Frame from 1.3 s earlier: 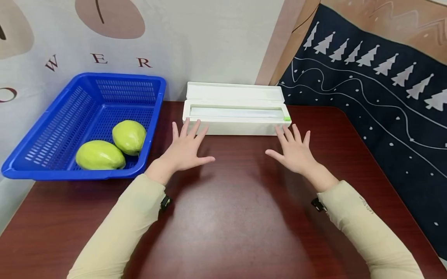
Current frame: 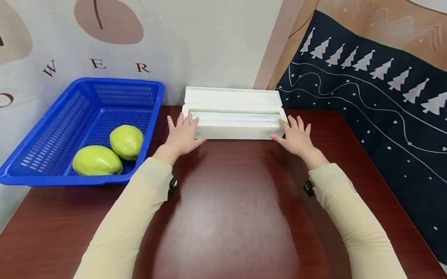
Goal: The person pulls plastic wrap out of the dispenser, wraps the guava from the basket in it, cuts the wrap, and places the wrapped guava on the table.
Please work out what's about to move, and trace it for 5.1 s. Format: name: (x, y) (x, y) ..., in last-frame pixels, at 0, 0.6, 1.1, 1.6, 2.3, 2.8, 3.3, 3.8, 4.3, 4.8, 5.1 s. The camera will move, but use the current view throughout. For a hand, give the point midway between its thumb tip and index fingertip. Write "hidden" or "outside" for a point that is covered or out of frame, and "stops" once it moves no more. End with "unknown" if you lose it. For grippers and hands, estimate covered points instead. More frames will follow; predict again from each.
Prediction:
clear plastic wrap: (235, 118) (235, 118) (238, 119) (238, 118) (236, 114) (237, 113) (236, 109) (236, 106) (238, 102) (239, 96) (239, 91)
left hand: (195, 127) (189, 120) (191, 120) (189, 116) (187, 110) (187, 106) (184, 102) (182, 94) (178, 82) (173, 72) (168, 61)
right hand: (271, 128) (275, 124) (274, 122) (275, 115) (276, 110) (274, 108) (275, 102) (282, 96) (291, 86) (302, 73) (307, 62)

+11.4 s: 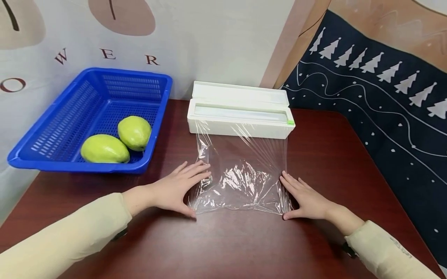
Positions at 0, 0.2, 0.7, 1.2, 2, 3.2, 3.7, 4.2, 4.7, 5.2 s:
oblong green guava: (105, 150) (105, 150) (105, 150) (106, 150) (110, 150) (133, 116) (172, 117) (210, 123) (237, 136) (241, 157)
left hand: (198, 195) (198, 191) (144, 135) (107, 141) (105, 150) (127, 109) (168, 111) (204, 117) (230, 133) (235, 156)

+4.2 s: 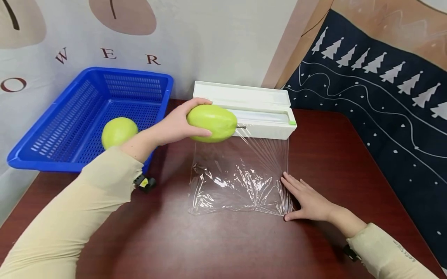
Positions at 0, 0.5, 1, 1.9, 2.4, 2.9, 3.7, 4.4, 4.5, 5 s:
clear plastic wrap: (241, 170) (241, 170) (241, 170) (241, 170) (241, 170) (241, 170) (239, 168) (239, 165) (239, 164) (240, 157)
oblong green guava: (212, 123) (238, 137) (243, 158) (237, 165) stops
left hand: (205, 117) (231, 134) (236, 156) (228, 162) (224, 160) (202, 175) (188, 209) (186, 199) (186, 196) (189, 176)
right hand: (276, 198) (276, 198) (276, 199) (279, 192) (278, 188) (278, 202) (285, 210) (287, 204) (288, 202) (292, 184)

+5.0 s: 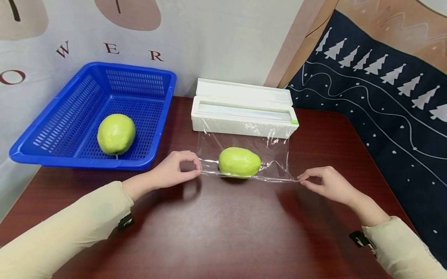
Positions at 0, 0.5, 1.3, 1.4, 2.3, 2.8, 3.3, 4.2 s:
clear plastic wrap: (244, 155) (244, 149) (243, 147) (243, 147) (241, 146) (242, 145) (244, 143) (240, 138)
oblong green guava: (240, 162) (240, 153) (238, 149) (238, 149) (238, 149) (238, 147) (240, 145) (239, 140)
left hand: (193, 173) (195, 150) (195, 133) (196, 131) (195, 133) (206, 132) (232, 148) (229, 139)
right hand: (295, 183) (296, 168) (292, 145) (289, 143) (270, 141) (246, 157) (246, 150) (242, 141)

